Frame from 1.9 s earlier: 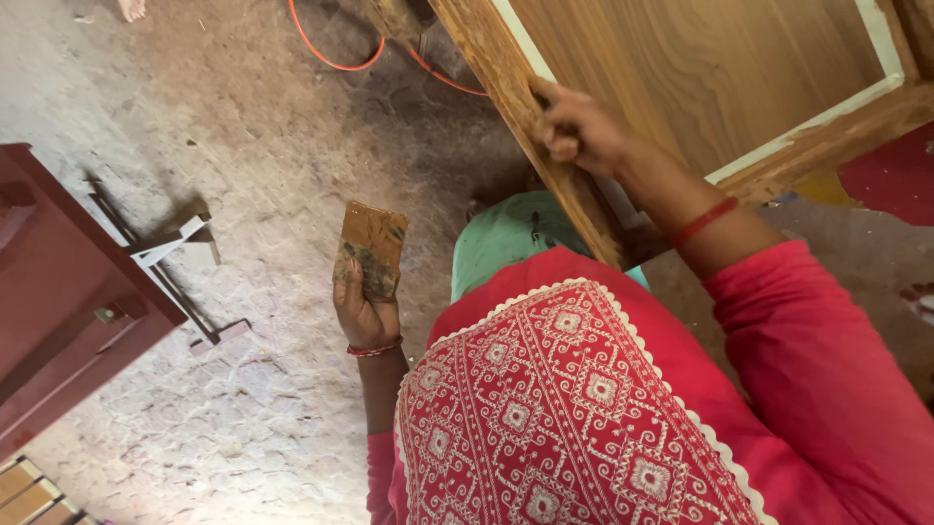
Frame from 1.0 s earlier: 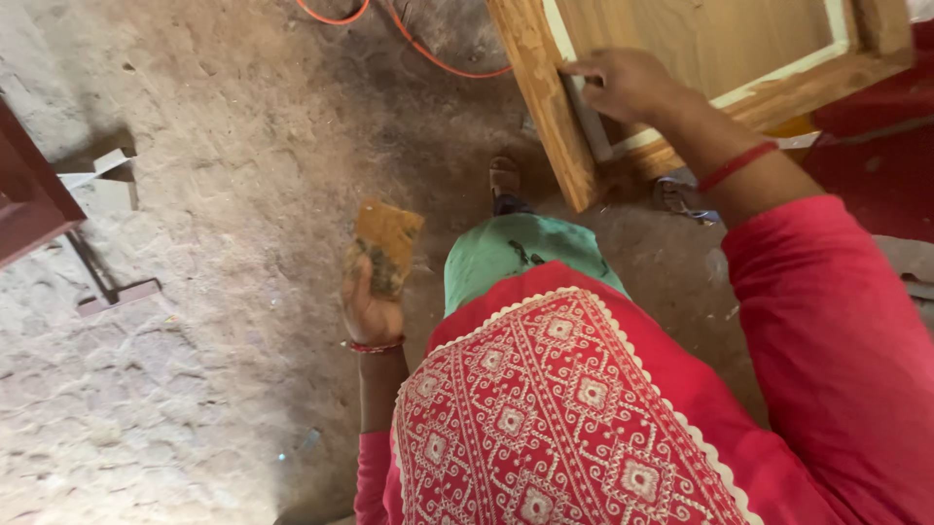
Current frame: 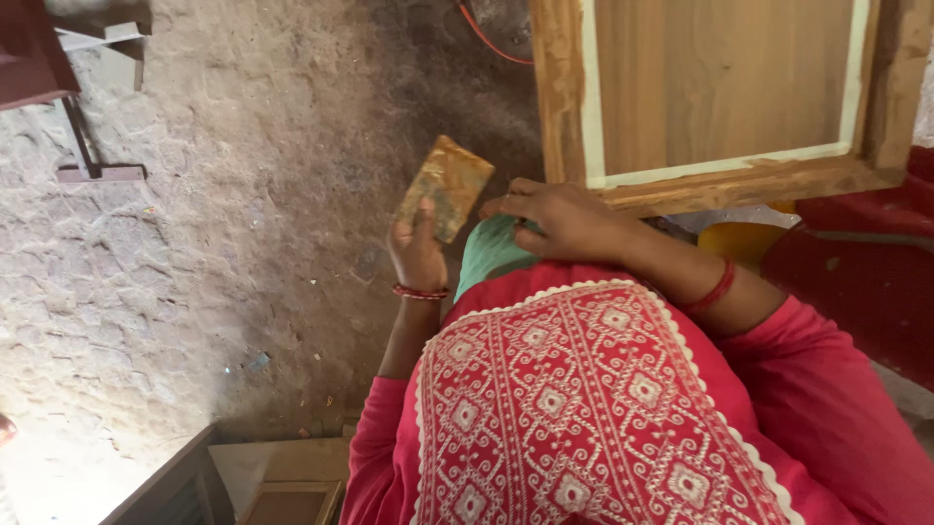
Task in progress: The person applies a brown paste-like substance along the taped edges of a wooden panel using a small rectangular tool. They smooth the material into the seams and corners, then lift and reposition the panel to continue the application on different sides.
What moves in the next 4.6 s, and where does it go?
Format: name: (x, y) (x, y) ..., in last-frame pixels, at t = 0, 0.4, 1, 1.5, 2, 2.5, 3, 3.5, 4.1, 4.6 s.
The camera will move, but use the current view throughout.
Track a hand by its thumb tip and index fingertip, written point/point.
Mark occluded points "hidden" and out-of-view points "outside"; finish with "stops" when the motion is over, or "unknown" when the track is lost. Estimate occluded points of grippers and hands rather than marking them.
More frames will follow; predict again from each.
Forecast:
small rectangular scraper with brown putty: (445, 188) (429, 214) (433, 232) (430, 261) (418, 250) (428, 243) (412, 269) (419, 265) (420, 261) (439, 246)
left hand: (424, 201)/(431, 189) (412, 227)/(408, 211) (415, 249)/(413, 237) (413, 279)/(411, 265) (401, 263)/(397, 247) (408, 260)/(408, 239) (392, 287)/(391, 270) (399, 281)/(399, 262) (399, 275)/(406, 264) (417, 263)/(421, 246)
right hand: (523, 233)/(486, 206) (602, 61)/(579, 26) (550, 47)/(560, 9) (596, 19)/(572, 2) (605, 108)/(580, 90) (615, 176)/(592, 156) (604, 163)/(596, 131) (579, 189)/(577, 143) (605, 172)/(590, 131) (608, 215)/(593, 182)

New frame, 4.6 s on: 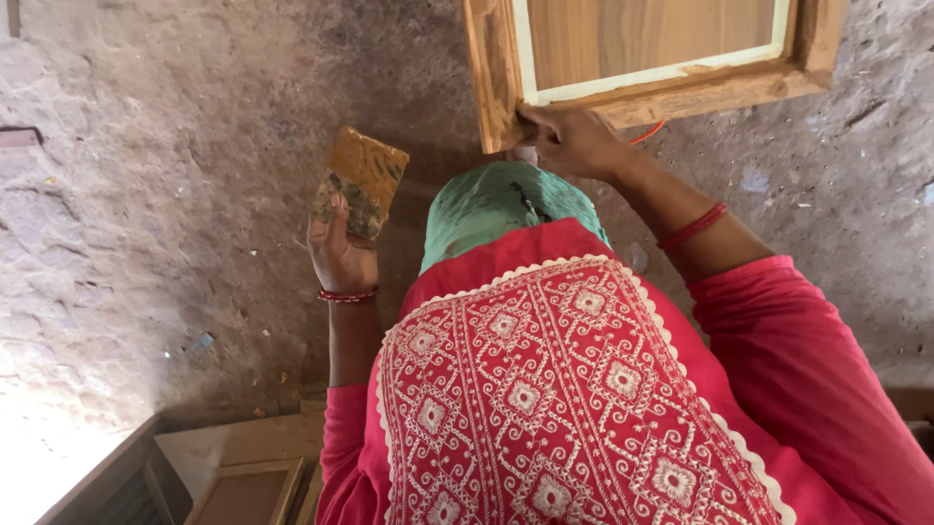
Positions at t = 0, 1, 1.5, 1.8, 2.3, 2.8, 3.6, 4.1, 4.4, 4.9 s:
small rectangular scraper with brown putty: (360, 182) (369, 198) (369, 199) (366, 200) (359, 200) (346, 213) (344, 219) (347, 220) (349, 217) (364, 220)
left hand: (336, 201)/(341, 183) (346, 219)/(344, 202) (344, 219)/(349, 204) (341, 218)/(346, 203) (332, 219)/(335, 195) (324, 230)/(323, 207) (320, 238)/(321, 219) (322, 236)/(327, 218) (325, 235)/(327, 215) (343, 231)/(344, 207)
right hand: (543, 144)/(527, 110) (535, 165)/(529, 110) (530, 179)/(528, 113) (533, 181)/(524, 119) (515, 185)/(501, 129) (541, 153)/(518, 121) (531, 161)/(515, 105) (532, 164)/(526, 107) (526, 176)/(509, 126) (517, 166)/(520, 119)

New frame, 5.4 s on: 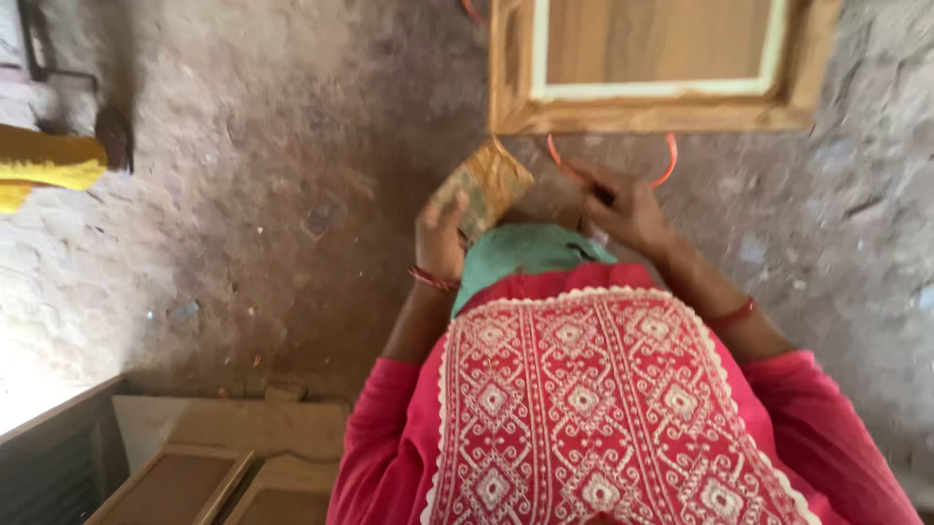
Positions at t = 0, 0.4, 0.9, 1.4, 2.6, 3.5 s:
small rectangular scraper with brown putty: (485, 188) (553, 216) (559, 206) (545, 204) (562, 205) (559, 228)
left hand: (457, 196)/(467, 180) (551, 246)/(539, 223) (564, 241)/(544, 206) (553, 240)/(532, 206) (544, 212)/(549, 209) (539, 241)/(545, 225)
right hand: (588, 202)/(576, 166) (628, 220)/(618, 190) (618, 216)/(605, 194) (604, 209)/(591, 189) (621, 216)/(607, 197) (646, 226)/(634, 197)

